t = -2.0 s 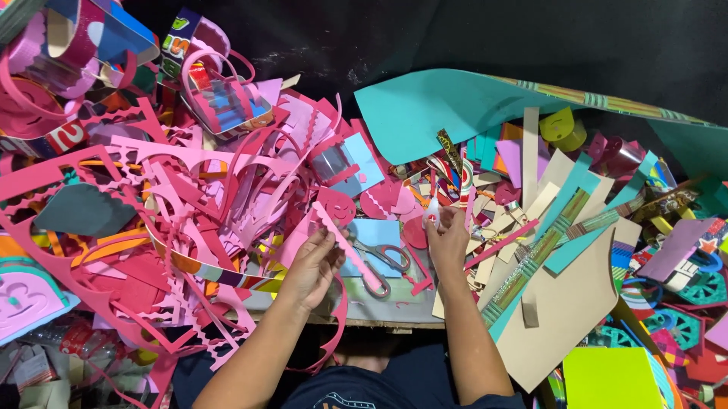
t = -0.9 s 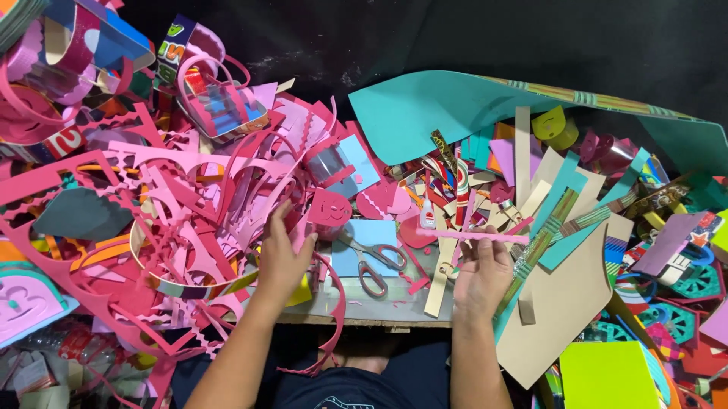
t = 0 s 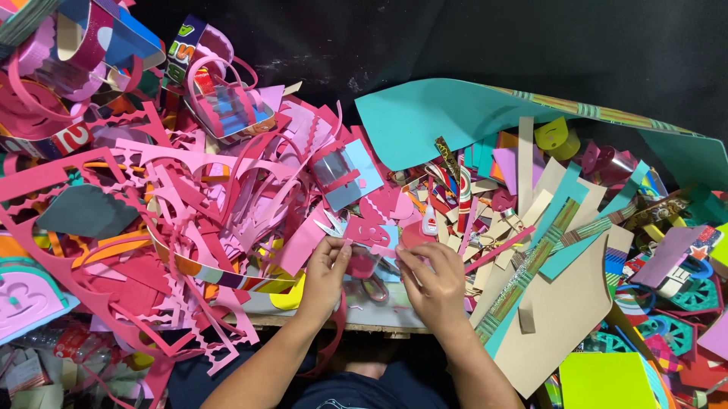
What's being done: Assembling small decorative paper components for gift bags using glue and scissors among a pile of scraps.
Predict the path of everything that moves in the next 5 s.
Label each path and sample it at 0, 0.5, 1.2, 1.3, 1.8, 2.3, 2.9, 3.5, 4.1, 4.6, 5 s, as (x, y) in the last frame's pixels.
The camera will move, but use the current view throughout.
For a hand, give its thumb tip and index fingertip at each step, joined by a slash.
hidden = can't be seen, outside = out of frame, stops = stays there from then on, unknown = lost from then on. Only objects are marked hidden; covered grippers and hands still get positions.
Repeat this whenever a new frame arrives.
small pink foam and clear plastic gift bag: (369, 247) (374, 252) (379, 252) (379, 252) (381, 252) (381, 252) (382, 259) (389, 265) (392, 264) (381, 258) (376, 248)
light pink scalloped foam strip: (373, 250) (378, 258) (380, 266) (380, 266) (382, 268) (383, 271) (389, 286) (398, 296) (401, 295) (393, 286) (412, 264)
left hand: (349, 248)/(353, 244) (357, 259)/(361, 242) (362, 270)/(368, 257) (361, 270)/(368, 257) (370, 275)/(369, 259) (373, 278)/(371, 266) (380, 295)/(376, 284) (384, 299)/(379, 273) (375, 300)/(373, 259) (376, 294)/(381, 270) (380, 281)/(377, 259)
right hand: (399, 256)/(396, 250) (399, 277)/(399, 261) (401, 280)/(399, 265) (400, 281)/(398, 264) (399, 281)/(398, 266) (399, 283)/(399, 267) (394, 292)/(402, 273) (391, 300)/(407, 238) (392, 294)/(411, 238) (388, 284)/(408, 242) (399, 280)/(408, 271)

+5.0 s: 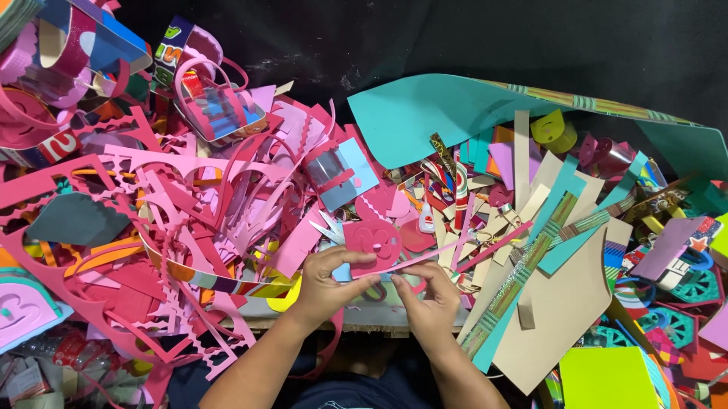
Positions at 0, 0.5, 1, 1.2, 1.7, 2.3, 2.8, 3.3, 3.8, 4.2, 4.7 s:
small pink foam and clear plastic gift bag: (371, 249) (376, 253) (381, 264) (384, 267) (386, 275) (384, 286) (366, 284) (363, 286) (362, 286) (356, 277) (371, 273)
light pink scalloped foam strip: (407, 264) (406, 261) (413, 262) (415, 270) (416, 287) (412, 305) (388, 309) (385, 311) (383, 312) (375, 303) (387, 298)
left hand: (375, 282)/(372, 260) (382, 291)/(380, 270) (387, 305)/(386, 285) (389, 308)/(388, 291) (386, 316)/(387, 297) (379, 322)/(385, 302) (362, 291)/(363, 290) (361, 288)/(361, 250) (359, 287)/(360, 250) (351, 278)/(350, 241) (345, 271)/(355, 270)
right hand: (395, 281)/(404, 271) (402, 278)/(408, 266) (415, 270)/(420, 264) (416, 270)/(421, 263) (415, 269)/(420, 264) (407, 272)/(408, 258) (389, 275)/(393, 269) (386, 277)/(385, 264) (388, 273)/(379, 266) (357, 326)/(369, 254) (363, 304)/(385, 249)

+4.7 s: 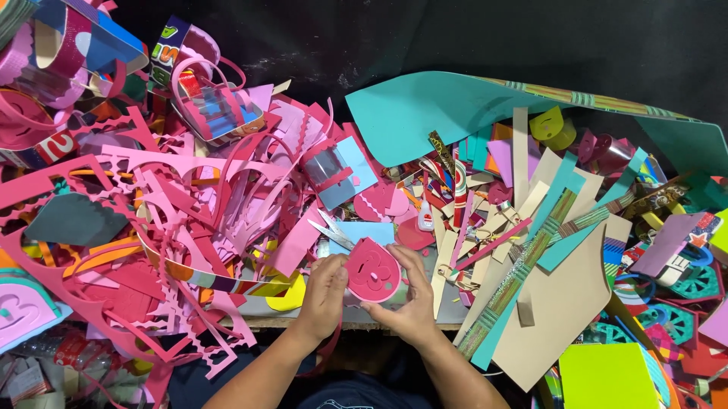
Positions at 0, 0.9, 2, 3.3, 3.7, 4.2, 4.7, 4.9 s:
small pink foam and clear plastic gift bag: (372, 273) (384, 277) (353, 262) (357, 276) stops
light pink scalloped foam strip: (388, 298) (403, 303) (337, 288) (338, 300) stops
left hand: (346, 271)/(356, 270) (371, 306)/(366, 295) (372, 288)/(332, 238) (375, 299)/(351, 247) (375, 299)/(355, 247) (375, 301)/(357, 247) (377, 303)/(361, 246) (376, 302)/(363, 246)
right hand: (363, 304)/(386, 248) (371, 304)/(397, 248) (381, 309)/(376, 279) (377, 294)/(388, 258) (376, 292)/(386, 259) (375, 297)/(385, 260) (380, 294)/(389, 253) (379, 295)/(388, 255)

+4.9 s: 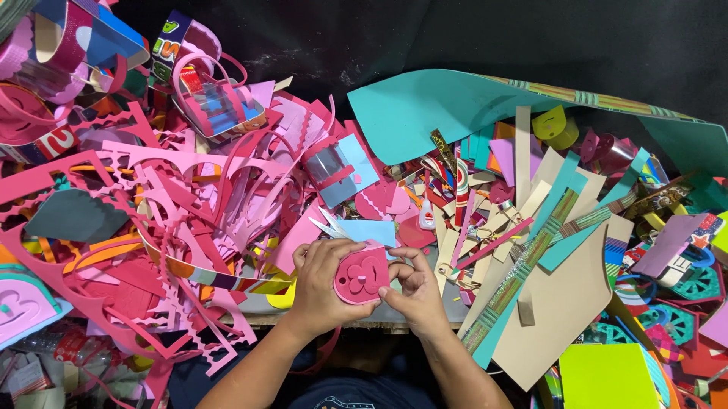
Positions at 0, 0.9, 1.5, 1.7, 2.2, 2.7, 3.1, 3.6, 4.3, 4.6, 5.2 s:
small pink foam and clear plastic gift bag: (361, 275) (366, 279) (368, 281) (368, 280) (362, 280) (366, 283) (369, 294) (369, 305) stops
light pink scalloped foam strip: (341, 299) (343, 297) (345, 301) (344, 299) (336, 292) (339, 300) (339, 304) (339, 314) stops
small white glue bottle: (427, 214) (427, 214) (427, 214) (427, 214) (426, 213) (438, 221) (451, 255) (448, 303) (447, 312) (446, 313) (441, 314)
left hand: (378, 300)/(365, 245) (380, 300)/(370, 250) (385, 305)/(373, 251) (383, 305)/(372, 252) (378, 308)/(354, 250) (381, 310)/(363, 261) (383, 325)/(368, 261) (383, 338)/(372, 271) (384, 343)/(374, 273) (383, 343)/(373, 274) (383, 346)/(368, 278)
right hand: (381, 293)/(390, 253) (370, 300)/(387, 251) (386, 283)/(399, 243) (406, 258)/(422, 229) (424, 220)/(435, 214) (437, 229)/(442, 217) (452, 265)/(455, 247) (440, 307)/(459, 296) (437, 311)/(458, 308) (437, 313)/(456, 309) (436, 314)/(452, 310)

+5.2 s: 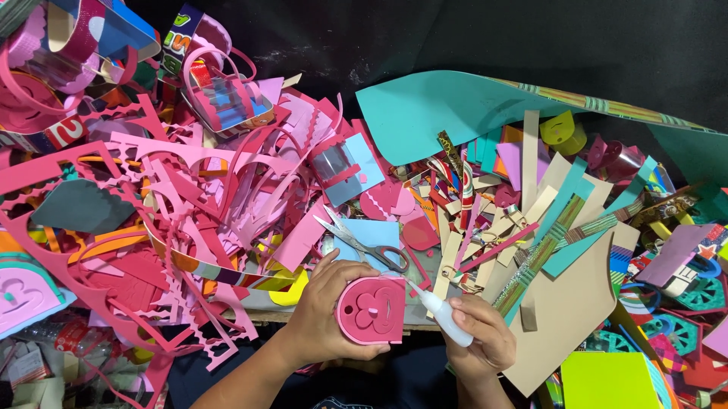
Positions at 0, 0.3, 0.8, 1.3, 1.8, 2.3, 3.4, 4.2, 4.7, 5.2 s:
small pink foam and clear plastic gift bag: (371, 309) (370, 309) (360, 285) (353, 276) (371, 288) (375, 290) (373, 287) (365, 276) stops
light pink scalloped foam strip: (338, 315) (337, 315) (332, 294) (327, 286) (347, 307) (353, 310) (351, 307) (343, 296) stops
small white glue bottle: (445, 317) (443, 316) (444, 230) (426, 195) (411, 199) stops
left hand: (385, 348)/(373, 279) (383, 345)/(371, 279) (375, 315)/(358, 260) (371, 308)/(352, 252) (386, 312)/(369, 261) (389, 316)/(376, 265) (388, 311)/(374, 263) (384, 300)/(368, 249) (379, 294)/(367, 248) (381, 294)/(370, 248)
right hand: (439, 317)/(456, 313) (435, 318)/(453, 313) (444, 240)/(454, 238) (422, 203)/(450, 183) (383, 278)/(395, 238) (386, 279)/(399, 242) (383, 272)/(398, 237) (374, 292)/(391, 239) (366, 301)/(381, 239) (367, 299)/(384, 240)

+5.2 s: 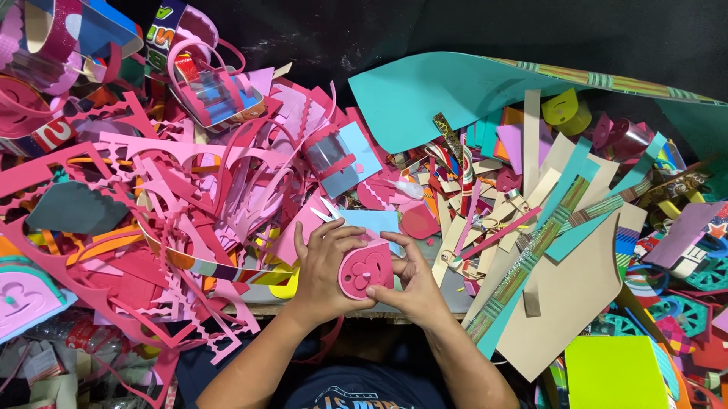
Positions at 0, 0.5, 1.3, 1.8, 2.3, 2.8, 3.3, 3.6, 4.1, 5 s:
small pink foam and clear plastic gift bag: (365, 269) (363, 267) (363, 250) (361, 250) (383, 263) (376, 257) (374, 238) (323, 218) (225, 186) (340, 236)
light pink scalloped foam strip: (342, 289) (338, 281) (337, 262) (336, 268) (385, 256) (372, 241) (357, 231) (331, 237) (337, 244) (348, 258)
left hand: (380, 290)/(366, 244) (385, 294)/(362, 241) (378, 284)/(356, 228) (378, 276)/(354, 221) (372, 263)/(357, 227) (361, 250)/(355, 228) (345, 226)/(345, 213) (299, 215)/(300, 213) (185, 203)/(190, 195) (320, 231)/(322, 230)
right hand: (366, 295)/(382, 235) (397, 258)/(405, 221) (387, 271)/(388, 268) (386, 272)/(387, 260) (397, 266)/(414, 221) (404, 267)/(412, 222) (392, 239)/(404, 199) (437, 197)/(438, 183) (466, 220)/(468, 213) (453, 239)/(462, 241)

